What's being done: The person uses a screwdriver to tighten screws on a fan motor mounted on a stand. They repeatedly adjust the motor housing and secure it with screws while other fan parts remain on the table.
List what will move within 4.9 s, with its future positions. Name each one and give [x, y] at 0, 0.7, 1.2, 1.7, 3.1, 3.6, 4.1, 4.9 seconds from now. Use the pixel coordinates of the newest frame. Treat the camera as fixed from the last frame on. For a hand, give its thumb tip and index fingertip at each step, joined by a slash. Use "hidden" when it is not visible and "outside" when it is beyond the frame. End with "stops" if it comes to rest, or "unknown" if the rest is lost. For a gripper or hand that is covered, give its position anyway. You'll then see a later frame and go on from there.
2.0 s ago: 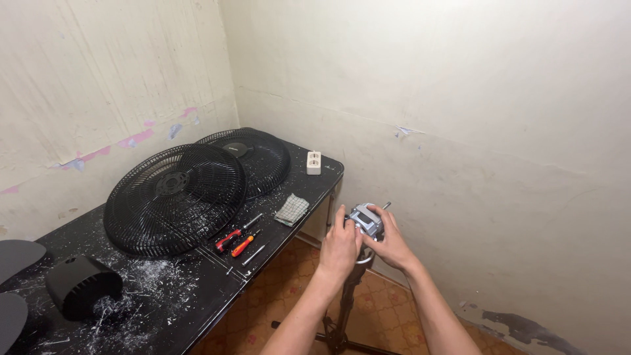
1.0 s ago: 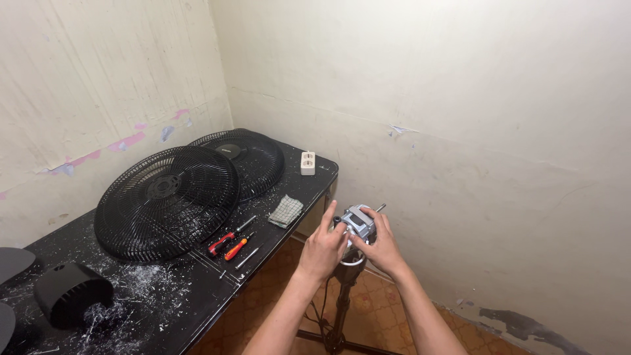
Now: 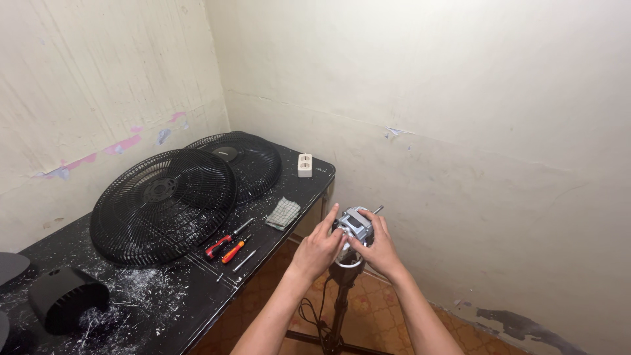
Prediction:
left hand: [346, 238]/[338, 233] [346, 238]/[343, 229] [349, 237]/[340, 230] [326, 241]/[328, 237] [334, 248]/[347, 242] [306, 233]/[342, 212] [290, 237]/[332, 210] [276, 256]/[319, 230]
right hand: [350, 240]/[361, 210] [351, 239]/[362, 210] [352, 238]/[361, 210] [350, 239]/[367, 209] [354, 256]/[355, 247] [344, 268]/[342, 256] [341, 286]/[340, 265] [326, 291]/[316, 272]

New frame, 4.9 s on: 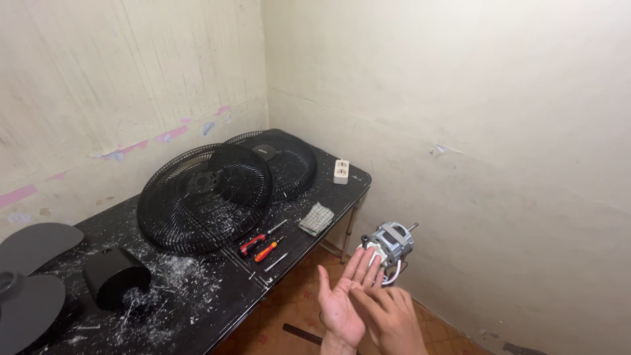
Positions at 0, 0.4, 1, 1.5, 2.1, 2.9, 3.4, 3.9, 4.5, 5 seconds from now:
left hand: [317, 267]/[363, 247] [313, 279]/[343, 263] [287, 312]/[285, 298] [215, 352]/[215, 346] outside outside outside outside outside outside
right hand: [364, 312]/[356, 290] [338, 300]/[335, 288] [291, 312]/[284, 308] [224, 333]/[219, 322] [192, 328]/[190, 321] [191, 327]/[190, 319] [190, 328]/[189, 320] [190, 328]/[189, 320] [190, 328]/[189, 320] [198, 330]/[194, 322]

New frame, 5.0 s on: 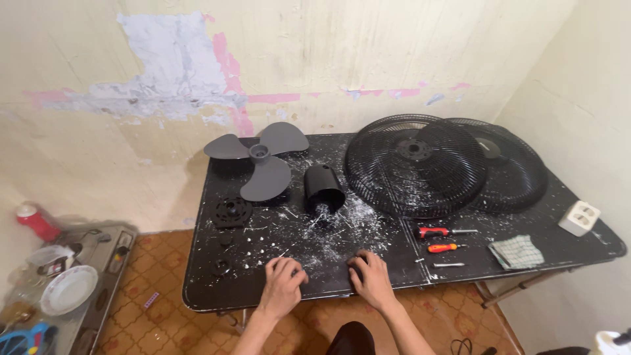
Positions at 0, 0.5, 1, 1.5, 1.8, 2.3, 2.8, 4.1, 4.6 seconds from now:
silver fan motor on black stand: [613, 344] [613, 344] [613, 344] outside outside outside outside outside outside
left hand: [296, 279]/[303, 281] [357, 285]/[366, 280] [447, 301]/[455, 290] outside/[579, 318] outside outside outside outside outside
right hand: [352, 270]/[351, 262] [426, 290]/[426, 278] outside outside outside outside outside outside outside

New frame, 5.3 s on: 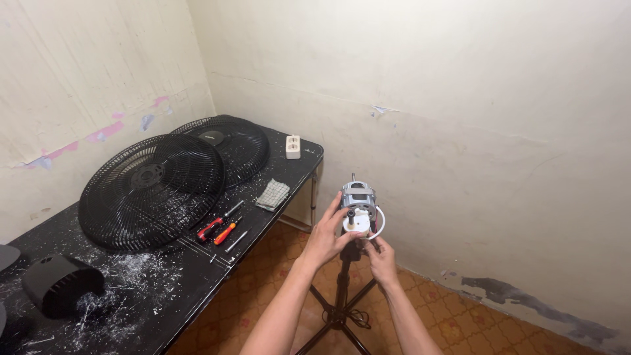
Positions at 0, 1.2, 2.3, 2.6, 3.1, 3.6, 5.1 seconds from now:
orange and red screwdriver: [226, 232] [226, 232] [226, 232] [226, 232] [228, 223] [285, 215] [421, 287]
left hand: [359, 236]/[348, 209] [225, 250]/[216, 241] [209, 251]/[202, 247] [214, 244]/[204, 238] [222, 233]/[216, 228] [281, 227]/[280, 219] [366, 233]/[367, 229]
right hand: [365, 240]/[361, 232] [347, 245]/[363, 227] [353, 249]/[359, 240] [352, 249]/[358, 237] [354, 251]/[360, 237] [366, 253]/[370, 242] [421, 291]/[417, 288]

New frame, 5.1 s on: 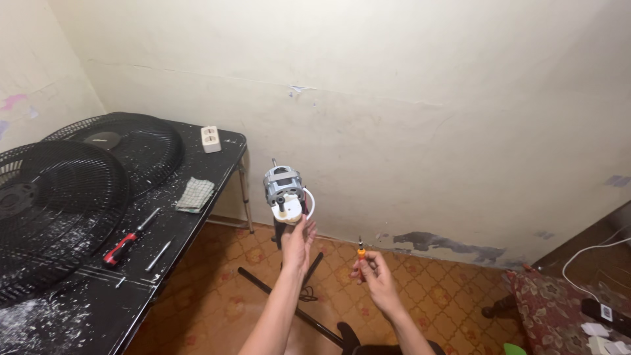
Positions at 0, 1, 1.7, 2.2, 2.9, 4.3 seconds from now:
orange and red screwdriver: [362, 256] [333, 262] [307, 241] [304, 238] [298, 243] [301, 238]
left hand: [303, 218]/[304, 213] [283, 228]/[293, 225] [290, 229]/[295, 225] [296, 230]/[297, 225] [296, 234]/[295, 229] [297, 224]/[296, 220]
right hand: [362, 261]/[359, 259] [334, 266]/[331, 260] [307, 249]/[307, 240] [304, 242]/[303, 236] [299, 241]/[297, 235] [301, 246]/[299, 237]

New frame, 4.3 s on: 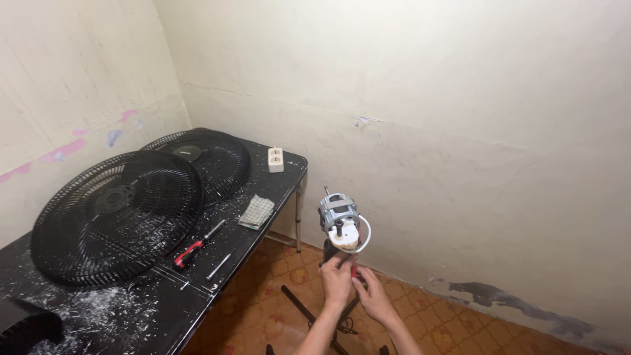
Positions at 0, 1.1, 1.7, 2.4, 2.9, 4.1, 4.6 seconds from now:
left hand: [353, 255]/[353, 251] [357, 256]/[358, 253] [359, 260]/[360, 252] [360, 266]/[360, 252] [356, 263]/[357, 250] [357, 254]/[359, 249] [358, 257]/[356, 250]

